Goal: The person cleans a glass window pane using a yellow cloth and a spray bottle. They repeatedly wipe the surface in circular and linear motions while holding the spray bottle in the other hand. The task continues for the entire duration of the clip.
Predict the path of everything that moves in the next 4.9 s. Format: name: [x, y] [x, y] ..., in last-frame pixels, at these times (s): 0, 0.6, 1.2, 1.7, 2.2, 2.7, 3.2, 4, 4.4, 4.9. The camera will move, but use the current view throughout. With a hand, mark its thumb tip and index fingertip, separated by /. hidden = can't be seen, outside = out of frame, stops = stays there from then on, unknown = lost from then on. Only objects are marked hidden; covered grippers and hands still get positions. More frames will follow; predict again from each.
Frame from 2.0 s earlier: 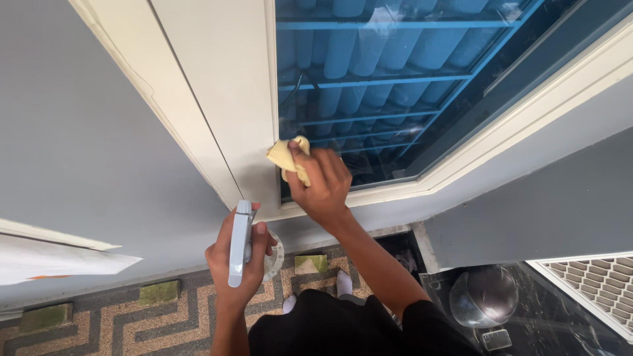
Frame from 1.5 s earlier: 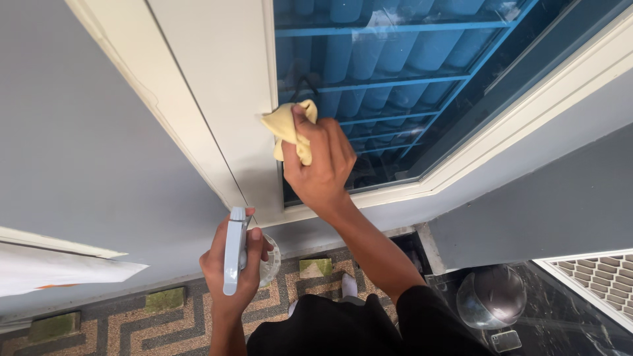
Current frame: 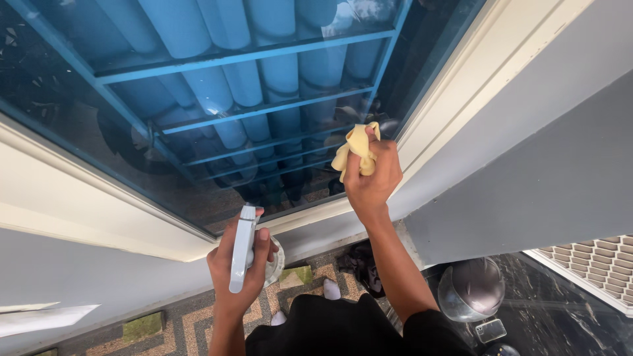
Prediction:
yellow cloth: [357, 148] [416, 114] [411, 121] [358, 149] [425, 107] [394, 152] [377, 134] [410, 120] [389, 152] [387, 140]
spray bottle with grey trigger head: [249, 251] [290, 236] [305, 223] [302, 224] [299, 228] [297, 227] [290, 229] [282, 231] [281, 231] [272, 235]
left hand: [265, 229]/[258, 210] [307, 215]/[300, 195] [321, 202]/[314, 183] [319, 204]/[311, 186] [315, 208]/[308, 190] [313, 207]/[306, 189] [306, 209]/[299, 191] [299, 211]/[293, 193] [297, 212]/[290, 193] [290, 215]/[284, 196]
right hand: [357, 141]/[366, 144] [417, 108]/[430, 99] [410, 116]/[420, 110] [355, 146]/[366, 142] [426, 99]/[438, 94] [393, 144]/[402, 144] [359, 133]/[382, 130] [402, 116]/[412, 100] [379, 145]/[398, 138] [381, 130]/[398, 129]

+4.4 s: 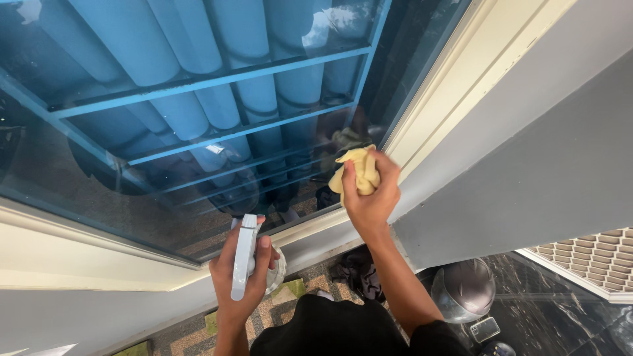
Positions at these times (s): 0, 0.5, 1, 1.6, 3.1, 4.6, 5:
yellow cloth: [357, 170] [353, 159] [282, 189] [160, 203] [341, 178] [305, 181] [242, 189]
spray bottle with grey trigger head: [251, 259] [242, 264] [199, 289] [160, 314] [221, 303] [228, 300] [166, 329]
left hand: [267, 237]/[259, 218] [259, 242]/[252, 222] [216, 262]/[210, 242] [177, 284]/[170, 263] [238, 276]/[230, 256] [243, 273]/[237, 254] [183, 297]/[177, 275]
right hand: [347, 163]/[365, 156] [346, 150]/[363, 147] [271, 180]/[289, 178] [146, 205]/[161, 201] [338, 165]/[352, 166] [293, 170]/[309, 168] [224, 183]/[240, 183]

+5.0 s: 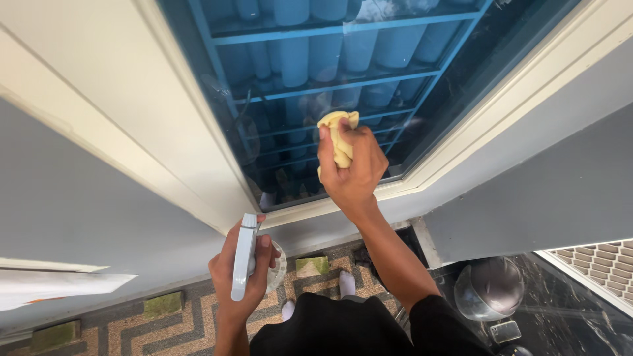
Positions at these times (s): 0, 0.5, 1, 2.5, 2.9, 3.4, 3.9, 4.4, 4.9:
yellow cloth: [338, 136] [262, 139] [316, 143] [450, 133] [428, 148] [384, 141] [317, 140] [255, 147] [317, 147]
spray bottle with grey trigger head: [250, 260] [224, 264] [235, 260] [339, 226] [320, 234] [263, 246] [223, 256] [220, 256] [235, 251]
left hand: [266, 235]/[261, 215] [239, 239]/[234, 220] [252, 236]/[247, 216] [351, 206]/[343, 186] [333, 213]/[326, 194] [278, 222]/[272, 203] [239, 231]/[233, 211] [235, 232]/[231, 213] [251, 227]/[247, 209]
right hand: [321, 129]/[338, 130] [247, 138]/[260, 130] [306, 133]/[324, 133] [446, 122]/[462, 121] [426, 137]/[437, 136] [374, 128]/[387, 129] [302, 130]/[316, 129] [241, 145]/[254, 139] [304, 140]/[323, 140]

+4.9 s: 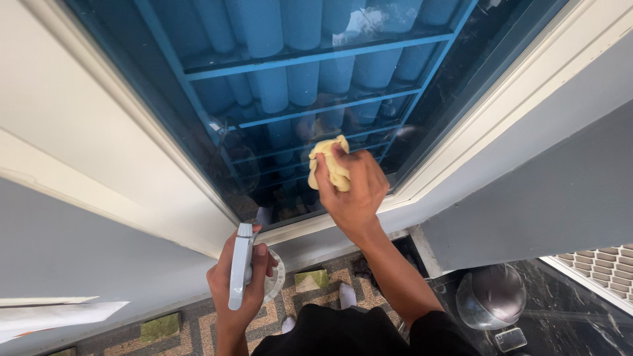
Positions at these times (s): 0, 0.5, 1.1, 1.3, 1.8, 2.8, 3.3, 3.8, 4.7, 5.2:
yellow cloth: [330, 163] [392, 155] [419, 154] [410, 157] [412, 154] [411, 158] [384, 161] [348, 165] [360, 164] [401, 154]
spray bottle with grey trigger head: [247, 269] [282, 254] [311, 241] [310, 240] [306, 239] [298, 243] [273, 254] [242, 268] [266, 261] [301, 242]
left hand: [263, 244]/[258, 225] [295, 231]/[290, 212] [324, 218]/[317, 201] [323, 217]/[316, 201] [319, 217]/[311, 199] [311, 220]/[302, 202] [286, 230]/[279, 211] [257, 242]/[253, 222] [280, 235]/[275, 216] [314, 219]/[309, 201]
right hand: [317, 156]/[337, 156] [384, 143]/[401, 145] [414, 145]/[429, 144] [403, 148]/[418, 147] [402, 146]/[421, 143] [406, 148]/[419, 147] [374, 150]/[389, 150] [333, 156]/[350, 153] [349, 156]/[366, 155] [391, 146]/[408, 147]

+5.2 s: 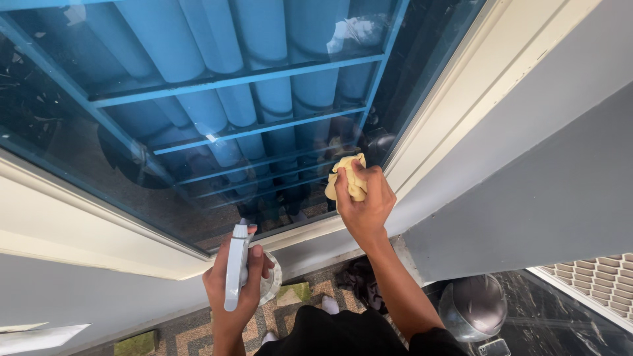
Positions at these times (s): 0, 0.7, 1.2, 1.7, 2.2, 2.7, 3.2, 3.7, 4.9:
yellow cloth: [347, 178] [352, 180] [328, 186] [293, 205] [258, 208] [302, 197] [357, 181] [311, 195] [379, 180]
spray bottle with grey trigger head: [243, 270] [246, 267] [210, 281] [174, 307] [170, 307] [203, 289] [234, 277] [201, 297] [247, 272]
left hand: [258, 245]/[254, 227] [261, 241]/[255, 223] [226, 254]/[221, 234] [192, 278]/[189, 257] [187, 278]/[184, 258] [220, 263]/[216, 242] [250, 252]/[244, 234] [217, 270]/[211, 249] [265, 249]/[257, 228]
right hand: [338, 169]/[353, 171] [346, 171]/[359, 171] [317, 177]/[332, 178] [280, 195]/[294, 195] [243, 203]/[257, 204] [291, 190]/[305, 187] [350, 169]/[364, 170] [298, 188]/[313, 186] [377, 167]/[388, 168]

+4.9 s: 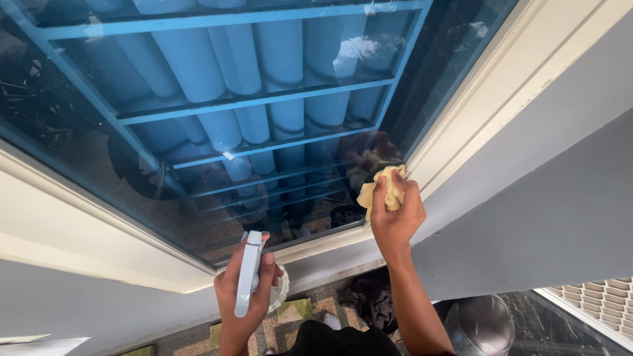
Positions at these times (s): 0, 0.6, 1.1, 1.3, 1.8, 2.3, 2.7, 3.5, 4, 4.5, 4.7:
yellow cloth: [383, 190] [364, 195] [327, 205] [307, 207] [289, 217] [360, 202] [379, 198] [320, 212] [260, 220] [164, 227] [163, 230]
spray bottle with grey trigger head: [254, 277] [245, 281] [189, 307] [174, 312] [179, 311] [232, 296] [259, 289] [211, 305] [161, 330] [140, 338] [151, 329]
left hand: [271, 255]/[264, 234] [261, 257]/[256, 238] [207, 280]/[204, 259] [193, 284]/[190, 262] [199, 283]/[196, 263] [249, 271]/[242, 251] [275, 265]/[267, 244] [230, 277]/[223, 257] [182, 298]/[176, 276] [160, 306]/[158, 284] [171, 298]/[167, 278]
right hand: [381, 178]/[392, 178] [359, 184]/[371, 183] [321, 193]/[331, 194] [298, 196]/[310, 197] [282, 208]/[296, 209] [357, 190]/[368, 190] [375, 188]/[387, 188] [308, 204]/[322, 204] [244, 211]/[258, 210] [150, 228]/[156, 220] [162, 233]/[155, 222]

